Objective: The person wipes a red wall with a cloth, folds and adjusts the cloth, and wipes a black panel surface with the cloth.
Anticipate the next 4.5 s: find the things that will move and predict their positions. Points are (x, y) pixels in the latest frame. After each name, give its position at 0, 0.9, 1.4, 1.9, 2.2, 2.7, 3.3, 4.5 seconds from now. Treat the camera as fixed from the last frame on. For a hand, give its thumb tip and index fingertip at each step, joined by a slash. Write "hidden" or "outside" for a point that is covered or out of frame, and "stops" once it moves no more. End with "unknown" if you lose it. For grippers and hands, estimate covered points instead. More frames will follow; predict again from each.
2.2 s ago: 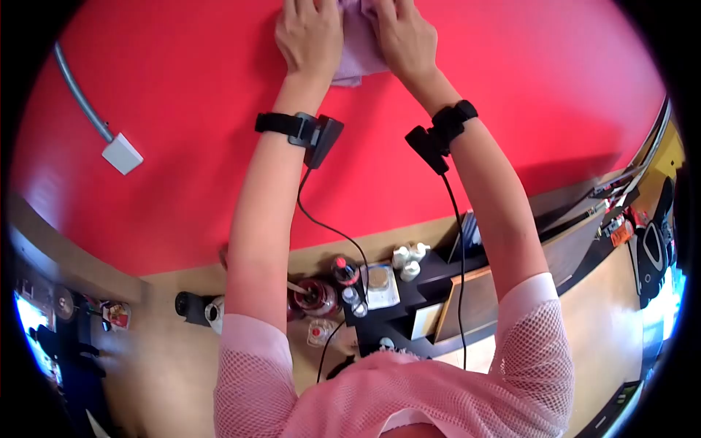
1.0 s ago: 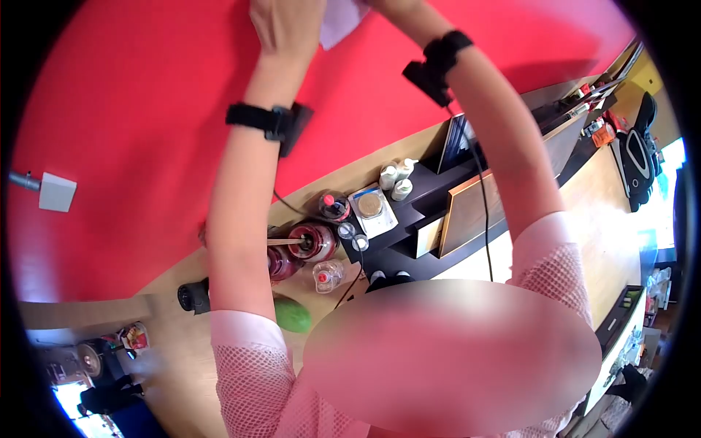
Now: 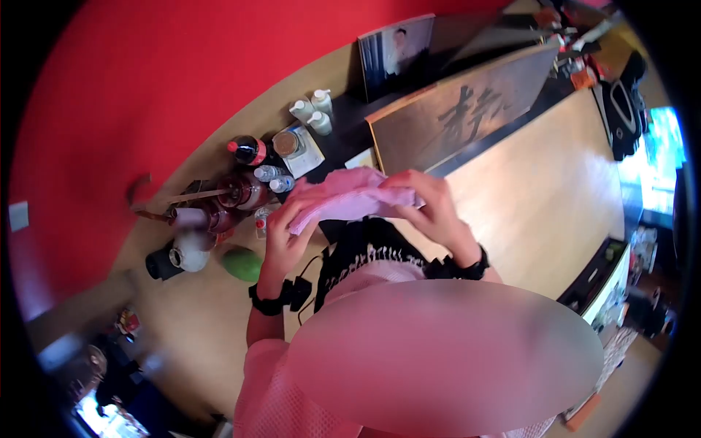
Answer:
pink ribbed cloth: (350, 197) (608, 294) (658, 228) (661, 205) (667, 187) (670, 174) (674, 170) hidden
left hand: (318, 213)/(320, 200) (618, 272)/(621, 266) (662, 215)/(663, 214) (662, 193)/(662, 194) (666, 178)/(667, 178) (670, 166)/(670, 167) (673, 165)/(673, 165) unknown
right hand: (396, 201)/(389, 184) (616, 307)/(619, 303) (661, 243)/(663, 240) (660, 218)/(662, 216) (667, 197)/(668, 195) (670, 182)/(670, 182) (674, 176)/(674, 176) unknown

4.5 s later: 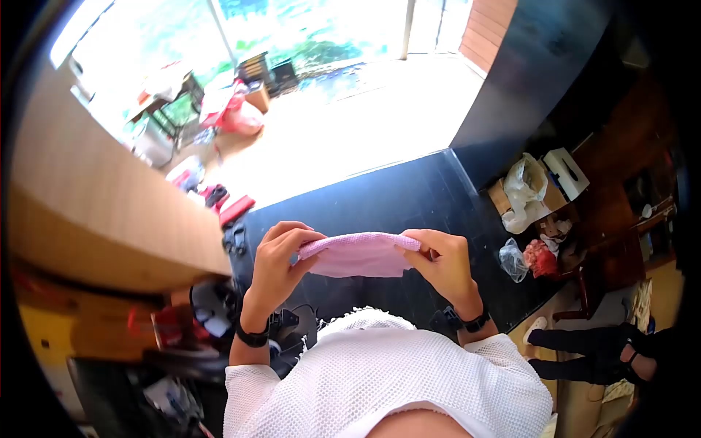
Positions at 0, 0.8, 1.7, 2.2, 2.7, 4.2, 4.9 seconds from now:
pink ribbed cloth: (359, 253) (498, 40) (526, 19) (526, 11) (528, 27) (553, 25) (547, 19)
left hand: (322, 253)/(323, 238) (488, 33)/(488, 32) (517, 22)/(518, 15) (518, 14)/(525, 11) (525, 30)/(532, 27) (549, 29)/(555, 26) (543, 25)/(549, 21)
right hand: (404, 246)/(406, 234) (510, 42)/(512, 43) (516, 20)/(522, 16) (516, 11)/(520, 11) (518, 27)/(525, 27) (550, 25)/(554, 22) (544, 19)/(547, 15)

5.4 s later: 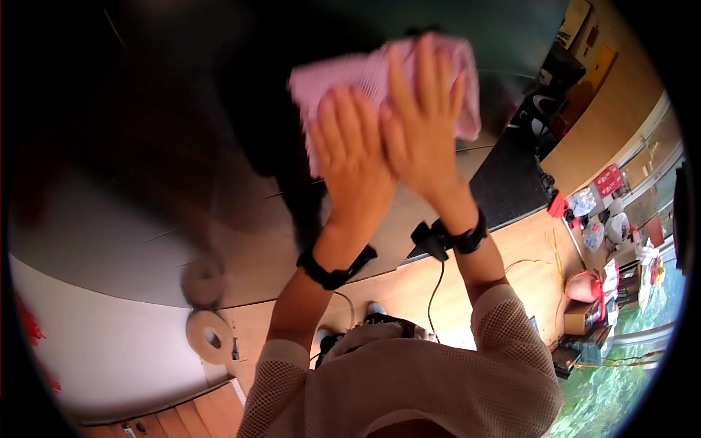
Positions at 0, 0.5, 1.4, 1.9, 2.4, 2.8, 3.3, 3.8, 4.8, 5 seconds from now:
pink ribbed cloth: (381, 93) (458, 146) (227, 218) (403, 191) (233, 230) (206, 234) (197, 171) (181, 121) (148, 243) (89, 197)
left hand: (390, 139)/(353, 96) (450, 173)/(454, 149) (251, 239)/(233, 237) (406, 213)/(389, 202) (266, 257)/(240, 245) (192, 250)/(163, 242) (245, 231)/(214, 219) (220, 203)/(183, 192) (152, 256)/(121, 249) (108, 221)/(77, 219)
right hand: (387, 112)/(385, 60) (460, 154)/(475, 123) (207, 251)/(187, 233) (399, 201)/(393, 187) (212, 262)/(195, 248) (181, 264)/(170, 252) (155, 233)/(141, 207) (122, 206)/(115, 156) (136, 260)/(124, 237) (81, 234)/(68, 205)

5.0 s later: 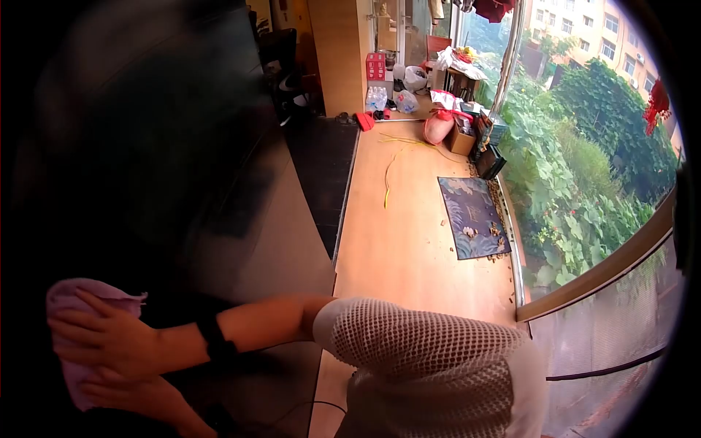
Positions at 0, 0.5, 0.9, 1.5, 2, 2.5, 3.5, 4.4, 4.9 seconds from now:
pink ribbed cloth: (85, 328) (185, 316) (62, 245) (48, 272) (161, 317) (60, 196) (207, 53) (186, 421) hidden
left hand: (116, 353)/(87, 366) (192, 338)/(168, 344) (90, 306)/(47, 323) unknown
right hand: (101, 375)/(71, 349) (193, 342)/(168, 332) (54, 326)/(29, 279) unknown

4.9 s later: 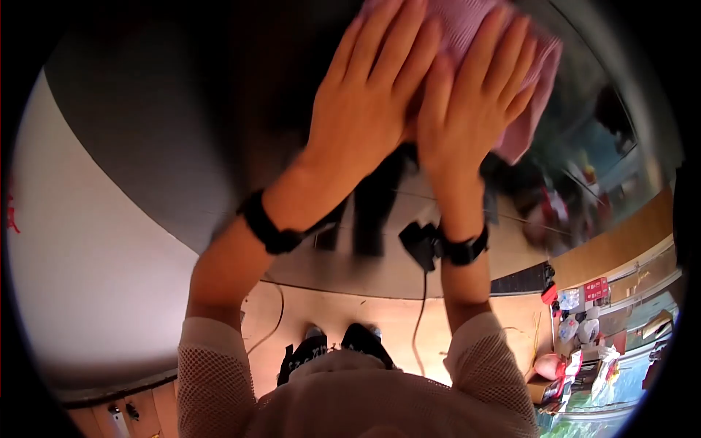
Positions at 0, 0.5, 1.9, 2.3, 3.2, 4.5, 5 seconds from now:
pink ribbed cloth: (466, 49) (368, 198) (493, 181) (437, 233) (457, 255) (455, 258) (509, 227)
left hand: (426, 98)/(431, 39) (347, 217)/(346, 199) (473, 206)/(474, 182) (430, 247)/(424, 233) (459, 274)/(456, 258) (462, 280)/(445, 265) (521, 259)/(504, 231)
right hand: (445, 64)/(495, 23) (351, 212)/(368, 191) (493, 203)/(513, 174) (436, 248)/(443, 229) (458, 265)/(464, 254) (460, 265)/(452, 255) (506, 234)/(519, 219)

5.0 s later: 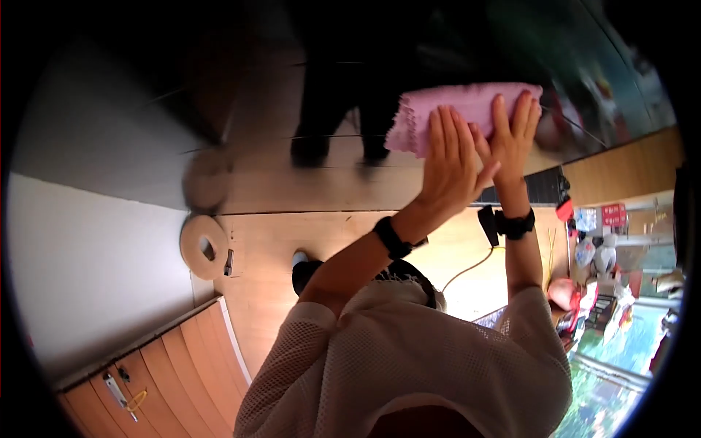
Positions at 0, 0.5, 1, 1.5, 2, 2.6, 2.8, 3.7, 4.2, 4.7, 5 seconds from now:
pink ribbed cloth: (464, 112) (435, 166) (492, 151) (520, 141) (503, 167) (533, 158) (528, 162) (603, 122) (543, 151) (617, 120) (625, 107)
left hand: (495, 168)/(452, 118) (453, 192)/(436, 171) (516, 177)/(498, 165) (533, 181)/(529, 150) (515, 190)/(507, 171) (542, 182)/(533, 165) (536, 187)/(527, 170) (603, 167)/(601, 125) (552, 182)/(537, 150) (612, 159)/(616, 120) (625, 157)/(634, 120)
right hand: (467, 126)/(483, 98) (443, 176)/(444, 161) (491, 160)/(499, 148) (517, 154)/(539, 140) (504, 169)/(512, 158) (535, 164)/(543, 154) (527, 167)/(535, 156) (597, 131)/(614, 120) (541, 156)/(551, 143) (612, 126)/(625, 114) (624, 118)/(641, 111)

